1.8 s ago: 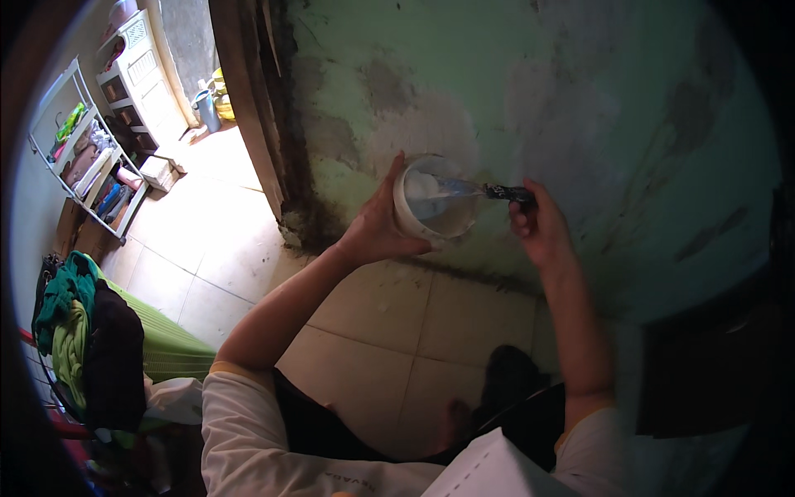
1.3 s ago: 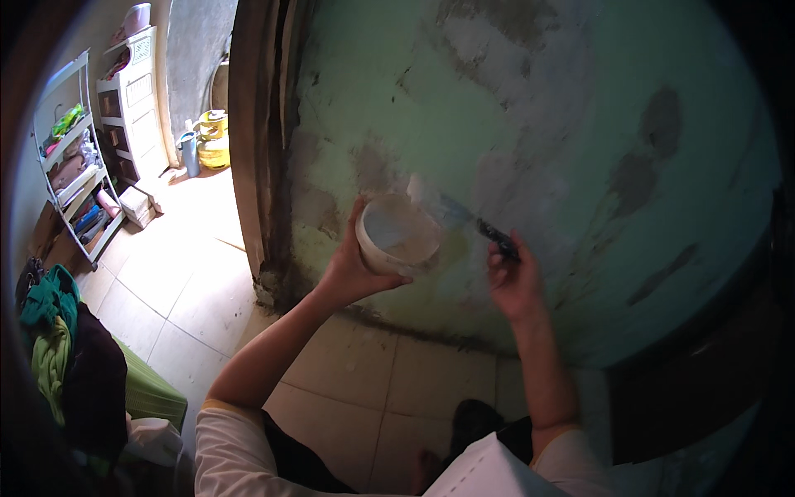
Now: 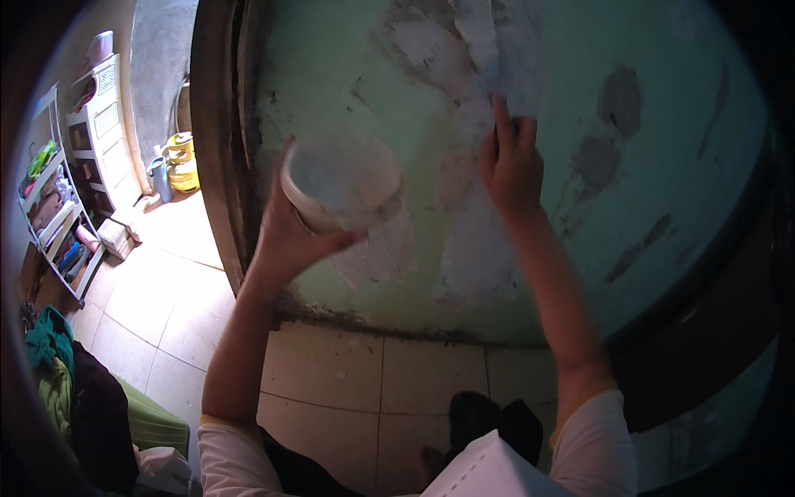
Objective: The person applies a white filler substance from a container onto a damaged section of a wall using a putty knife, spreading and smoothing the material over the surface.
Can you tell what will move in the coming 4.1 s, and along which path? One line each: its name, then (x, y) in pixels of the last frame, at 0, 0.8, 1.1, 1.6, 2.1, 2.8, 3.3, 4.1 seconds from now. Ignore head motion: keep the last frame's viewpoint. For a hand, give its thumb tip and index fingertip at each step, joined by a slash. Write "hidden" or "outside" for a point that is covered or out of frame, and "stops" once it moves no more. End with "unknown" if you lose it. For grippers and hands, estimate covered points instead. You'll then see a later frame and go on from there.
white plastic filler tub: (342, 184) (296, 168) (303, 172) (316, 177) (325, 183) (330, 186) (321, 184) (313, 181)
black-handled putty knife: (492, 84) (480, 39) (474, 114) (484, 120) (513, 57) (480, 90) (443, 53) (439, 22)
left hand: (360, 234)/(294, 139) (321, 213)/(249, 139) (329, 217)/(258, 142) (340, 223)/(271, 143) (351, 229)/(280, 147) (352, 231)/(283, 151) (345, 230)/(276, 148) (335, 227)/(267, 148)
right hand: (489, 134)/(497, 94) (470, 87)/(478, 46) (468, 165)/(476, 125) (476, 171)/(484, 133) (504, 105)/(516, 67) (476, 143)/(483, 102) (435, 107)/(443, 64) (467, 43)/(457, 59)

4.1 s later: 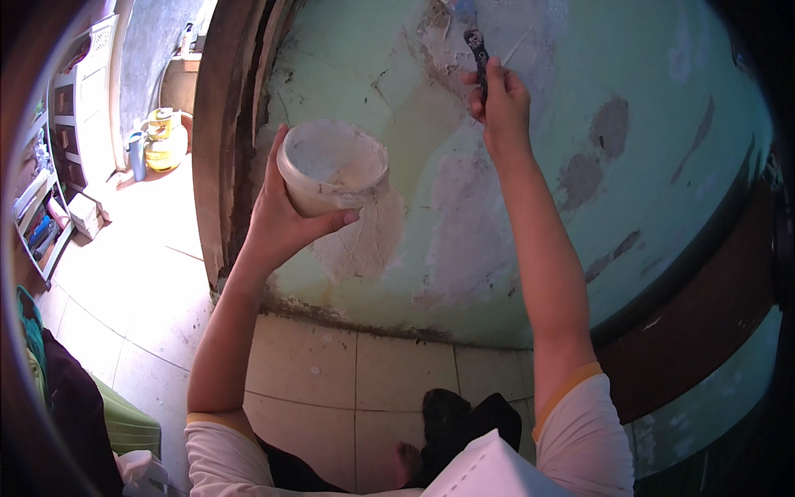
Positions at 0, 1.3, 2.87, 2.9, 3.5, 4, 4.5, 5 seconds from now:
white plastic filler tub: (333, 168) (329, 167) (356, 199) (355, 205) (402, 279) (407, 291) (393, 268) (390, 244)
black-handled putty knife: (472, 35) (470, 74) (490, 194) (489, 199) (451, 280) (444, 290) (431, 268) (435, 251)
left hand: (353, 217)/(284, 128) (352, 217)/(284, 128) (365, 251)/(316, 151) (364, 255)/(318, 155) (391, 318)/(381, 227) (395, 326)/(391, 243) (383, 306)/(366, 221) (392, 290)/(357, 198)
right hand: (495, 60)/(481, 71) (492, 107)/(476, 122) (516, 232)/(505, 238) (520, 234)/(508, 241) (466, 277)/(472, 282) (463, 273)/(456, 284) (473, 257)/(460, 266) (475, 255)/(465, 263)

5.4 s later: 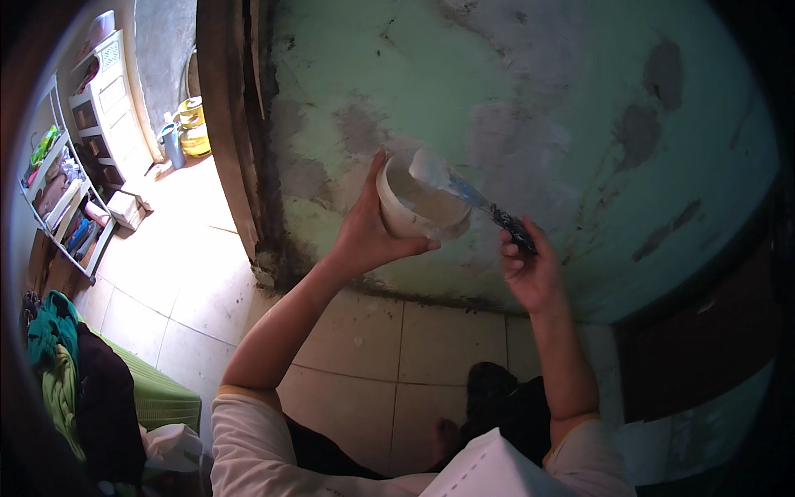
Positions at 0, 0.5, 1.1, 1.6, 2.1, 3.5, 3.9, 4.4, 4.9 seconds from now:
white plastic filler tub: (424, 198) (410, 174) (398, 170) (396, 171) (397, 177) (386, 171) (389, 172) (392, 169) (385, 165)
black-handled putty knife: (484, 206) (510, 165) (510, 64) (544, 98) (541, 89) (569, 120) (547, 100) (554, 82) (579, 94)
left hand: (430, 246)/(378, 150) (428, 225)/(362, 132) (416, 223)/(348, 130) (413, 222)/(348, 131) (411, 226)/(349, 136) (402, 217)/(343, 135) (407, 219)/(343, 135) (414, 217)/(346, 132) (405, 213)/(338, 129)
right hand: (529, 219)/(510, 220) (550, 199)/(521, 195) (526, 98)/(530, 76) (551, 133)/(555, 113) (562, 122)/(559, 100) (581, 154)/(583, 134) (580, 131)/(570, 109) (571, 117)/(572, 95) (590, 131)/(593, 113)

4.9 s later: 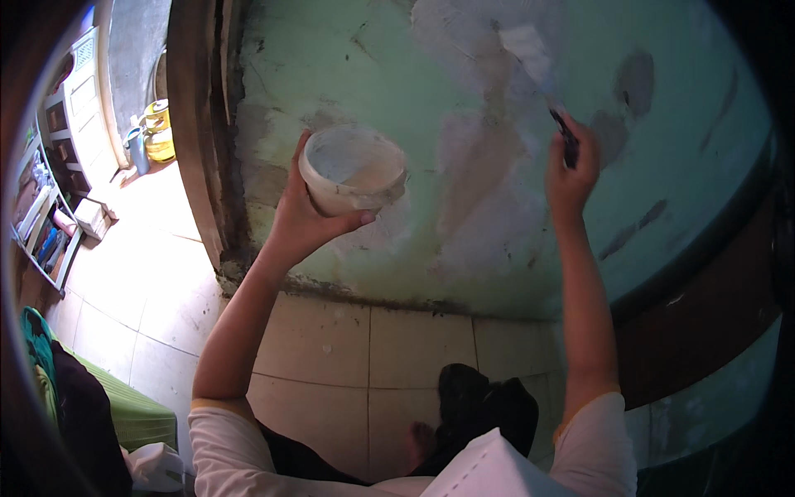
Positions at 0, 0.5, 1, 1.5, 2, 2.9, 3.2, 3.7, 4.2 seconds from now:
white plastic filler tub: (353, 170) (352, 169) (350, 163) (342, 155) (331, 158) (330, 155) (330, 154) (337, 157) (337, 154)
black-handled putty knife: (550, 99) (536, 140) (515, 137) (463, 5) (469, 10) (454, 53) (461, 72) (513, 114) (479, 117)
left hand: (373, 219)/(306, 133) (371, 219)/(304, 131) (369, 216)/(301, 123) (363, 210)/(293, 116) (353, 208)/(287, 121) unknown
right hand: (560, 136)/(563, 118) (532, 172)/(543, 156) (517, 172)/(523, 151) (469, 42)/(475, 17) (472, 53)/(482, 24) (462, 95)/(464, 66) (471, 114)/(476, 86) (519, 157)/(525, 131) (487, 156)/(491, 130)

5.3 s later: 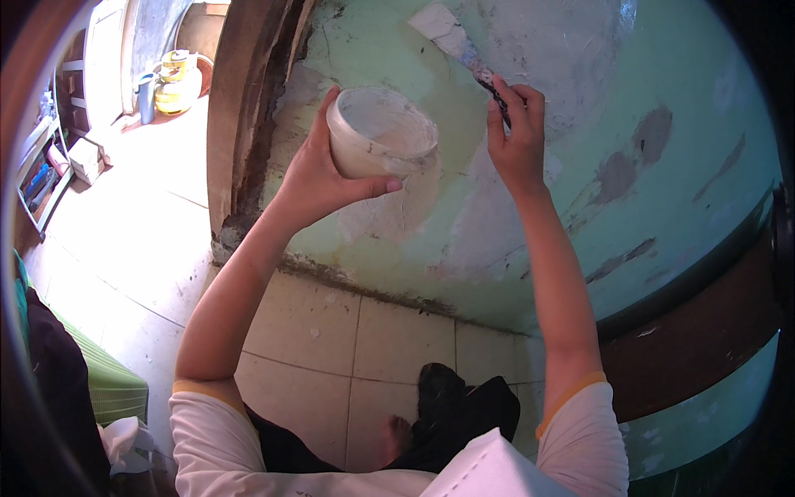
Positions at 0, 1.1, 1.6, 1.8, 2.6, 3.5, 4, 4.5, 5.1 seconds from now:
white plastic filler tub: (381, 134) (390, 165) (406, 230) (418, 250) (406, 223) (388, 163) (363, 125) stops
black-handled putty knife: (477, 68) (528, 184) (462, 253) (462, 272) (449, 240) (530, 97) (484, 104) (478, 119) (518, 103)
left hand: (399, 188)/(335, 92) (390, 219)/(356, 110) (385, 268)/(390, 169) (397, 287)/(414, 197) (390, 266)/(382, 167) (392, 220)/(346, 108) (373, 190)/(313, 69) (371, 188)/(312, 68) unknown
right hand: (495, 109)/(499, 81) (532, 214)/(537, 195) (487, 262)/(494, 264) (479, 272)/(485, 280) (488, 248)/(477, 253) (554, 136)/(541, 127) (489, 139)/(494, 125) (483, 152)/(489, 129) (541, 128)/(540, 110)

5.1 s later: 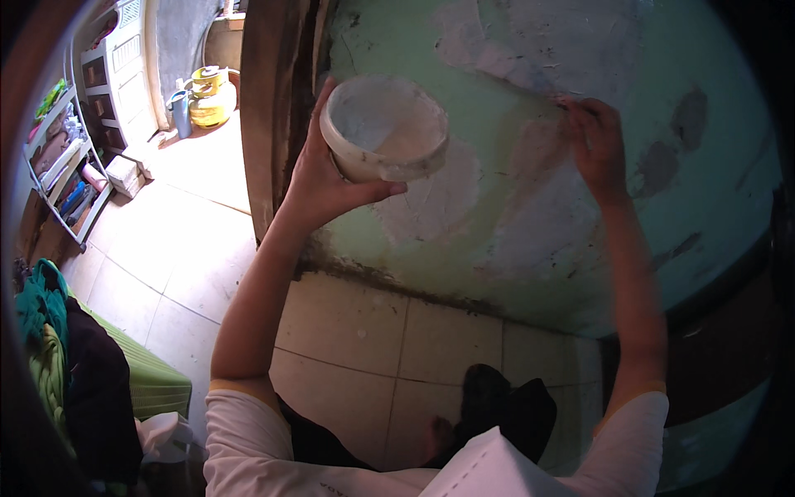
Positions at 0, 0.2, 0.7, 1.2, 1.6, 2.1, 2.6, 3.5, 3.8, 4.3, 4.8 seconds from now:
white plastic filler tub: (384, 129) (384, 129) (382, 128) (381, 126) (380, 121) (376, 119) (376, 120) (381, 123) (382, 125) (374, 119) (360, 111)
black-handled putty knife: (548, 94) (545, 70) (561, 76) (575, 96) (508, 118) (479, 79) (481, 71) (492, 145) (501, 81) (495, 121) (497, 132)
right hand: (574, 120)/(570, 101) (576, 97)/(570, 76) (595, 99)/(583, 79) (598, 119)/(596, 98) (518, 150)/(519, 125) (486, 116)/(489, 82) (486, 112)/(491, 82) (492, 171)/(501, 145) (501, 120)/(512, 92) (498, 157)/(506, 131) (499, 165)/(506, 139)

